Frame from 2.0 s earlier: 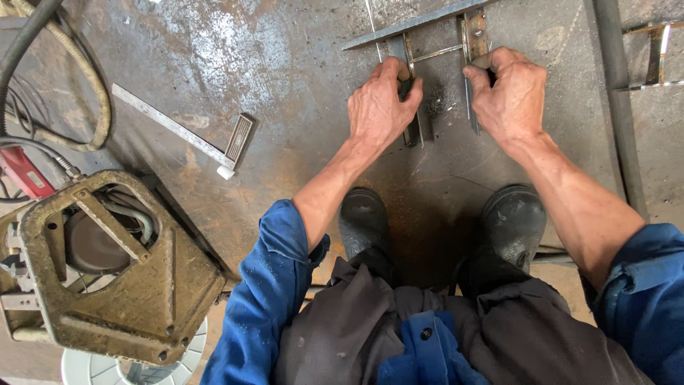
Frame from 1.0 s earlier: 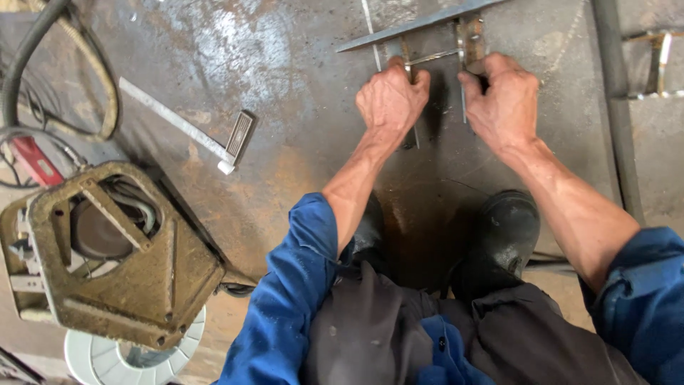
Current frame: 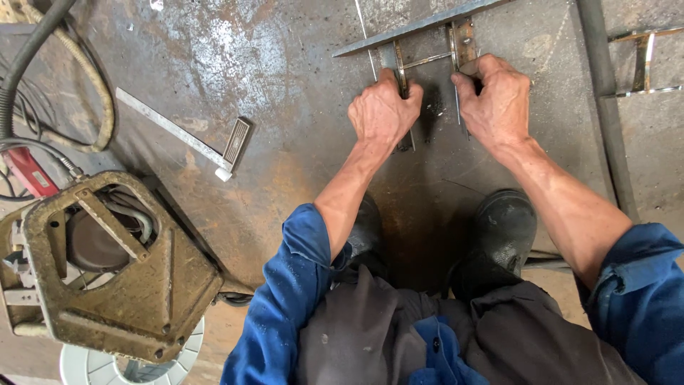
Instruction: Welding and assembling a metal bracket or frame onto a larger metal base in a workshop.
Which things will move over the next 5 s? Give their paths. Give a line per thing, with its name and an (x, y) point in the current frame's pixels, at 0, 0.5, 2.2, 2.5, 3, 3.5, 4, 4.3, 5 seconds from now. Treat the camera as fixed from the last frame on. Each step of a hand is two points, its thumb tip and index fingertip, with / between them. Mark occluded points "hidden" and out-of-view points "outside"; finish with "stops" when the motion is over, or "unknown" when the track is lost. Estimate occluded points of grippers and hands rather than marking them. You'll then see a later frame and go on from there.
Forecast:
MIG welding torch: hidden hidden hidden (542, 176) (536, 177) (522, 176) (498, 188) (514, 190) (559, 150)
small H-shaped metal bracket: (426, 60) (436, 50) (437, 41) (440, 41) (438, 41) (444, 41) (446, 45) (444, 41) (444, 38)
left hand: (411, 84)/(391, 89) (417, 71)/(394, 77) (427, 49)/(418, 47) (411, 47)/(419, 34) (411, 52)/(419, 36) (408, 47)/(419, 35) (423, 45)/(423, 45) (415, 50)/(418, 44) (419, 49)/(422, 44)
right hand: (457, 76)/(466, 76) (471, 68)/(487, 62) unknown

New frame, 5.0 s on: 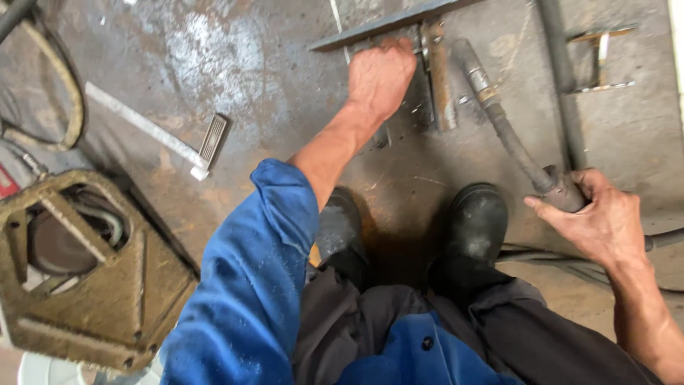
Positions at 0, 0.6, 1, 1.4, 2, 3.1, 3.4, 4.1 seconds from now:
MIG welding torch: (526, 163) (530, 135) (541, 133) (543, 134) (473, 191) (422, 189) (414, 183) (406, 183)
small H-shaped metal bracket: (418, 51) (403, 53) (411, 55) (411, 52) (414, 51) hidden hidden hidden
left hand: (394, 60)/(397, 55) (382, 62)/(385, 55) (383, 67)/(388, 60) (391, 69)/(395, 51) (392, 59)/(393, 55) (404, 48)/(404, 51) stops
right hand: (532, 204)/(577, 186) (539, 189)/(579, 170) (543, 185)/(584, 173) (544, 182)/(588, 166) (507, 244)/(533, 201) (439, 244)/(476, 214) (428, 240)/(466, 213) (417, 239)/(455, 212)

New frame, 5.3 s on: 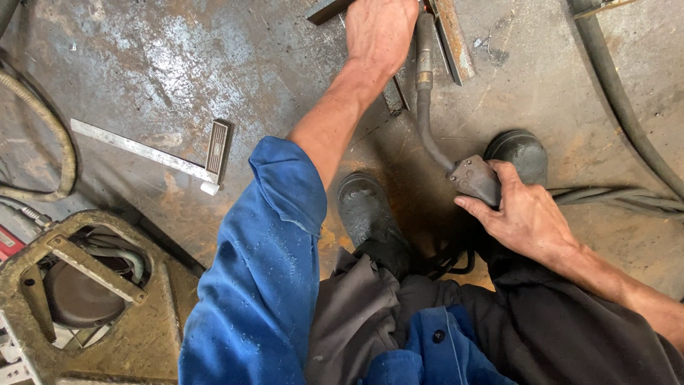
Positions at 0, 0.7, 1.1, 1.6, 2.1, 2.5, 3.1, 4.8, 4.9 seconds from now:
MIG welding torch: (432, 148) (426, 143) (422, 138) (417, 130) (415, 130) (421, 134) (433, 142) (509, 97) (506, 99)
left hand: (397, 5)/(398, 8) (397, 4)/(398, 9) outside/(402, 10) outside/(401, 3) outside/(400, 8) outside/(402, 8) (403, 2)/(393, 17) unknown
right hand: (461, 202)/(495, 163) (454, 196)/(487, 164) (449, 192)/(482, 162) (443, 189)/(479, 163) (441, 189)/(478, 164) (444, 188)/(482, 158) (469, 210)/(503, 167) (497, 115)/(493, 121) (492, 117)/(494, 122)

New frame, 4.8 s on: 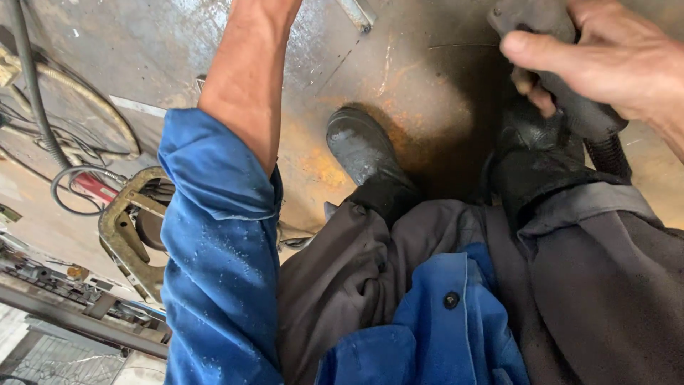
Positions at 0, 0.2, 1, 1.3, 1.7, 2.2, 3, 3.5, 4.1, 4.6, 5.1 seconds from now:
MIG welding torch: (529, 16) (526, 18) (517, 18) (516, 15) (516, 16) outside outside outside outside outside outside
right hand: (504, 49)/(508, 55) (499, 52)/(509, 56) (495, 45)/(501, 67) (493, 49)/(500, 71) (493, 52)/(498, 67) (520, 65)/(531, 79) (570, 55)/(558, 76) (613, 53)/(597, 64) (611, 40)/(596, 54) (569, 52)/(574, 55) outside

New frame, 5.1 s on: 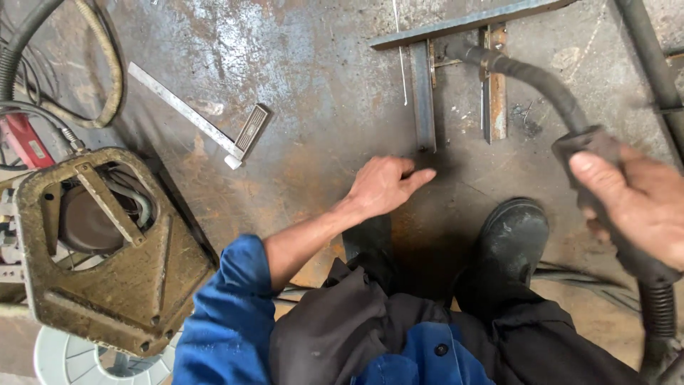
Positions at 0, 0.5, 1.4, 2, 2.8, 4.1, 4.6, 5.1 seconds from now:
MIG welding torch: (564, 105) (576, 90) (546, 142) (536, 157) (626, 162) (665, 174) (679, 181) (596, 177)
small H-shaped metal bracket: (451, 62) (451, 62) (451, 62) (451, 62) (451, 62) (488, 57) (485, 98) (485, 98)
left hand: (432, 173)/(399, 189) (423, 181)/(389, 195) (423, 189)/(395, 199) (426, 194)/(395, 204) (445, 121)/(438, 115) (451, 59)/(464, 51) (506, 143)/(519, 109) (488, 314)/(468, 298)
right hand: (574, 167)/(582, 180) (578, 164)/(592, 186) (556, 191)/(568, 208) (550, 211)/(557, 228) (605, 236)/(593, 242) (638, 249)/(613, 239) (644, 252)/(620, 251) (562, 232)/(596, 216)

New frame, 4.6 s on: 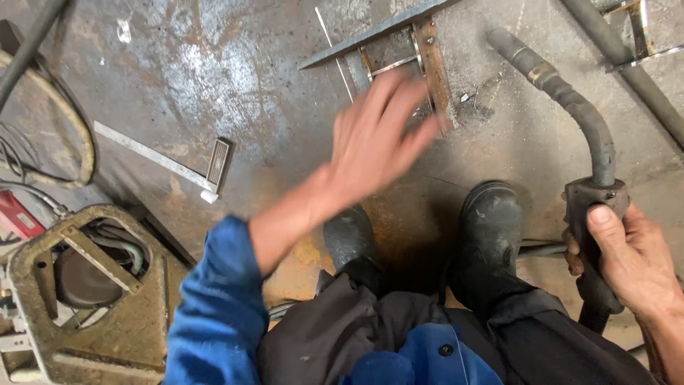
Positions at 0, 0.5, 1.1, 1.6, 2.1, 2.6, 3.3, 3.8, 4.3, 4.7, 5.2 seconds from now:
MIG welding torch: (598, 137) (526, 149) (552, 153) stops
left hand: (435, 136)/(436, 104) (460, 299)/(440, 287) (428, 199)/(479, 198) (345, 103)/(424, 82) (402, 149)/(480, 128) (371, 144)/(413, 148) (409, 162)/(443, 144) (464, 230)/(459, 166) (466, 169)/(474, 148) (462, 178)/(475, 157) (443, 185)/(460, 177)
right hand: (592, 207)/(575, 210) (515, 205)/(544, 182) (475, 228)/(466, 182) (473, 158)/(549, 65) (425, 171)/(423, 107) (404, 179)/(413, 124) (423, 156)/(414, 163) (438, 151)/(426, 123) (441, 149)/(446, 107) (421, 181)/(424, 137) (434, 177)/(425, 163)

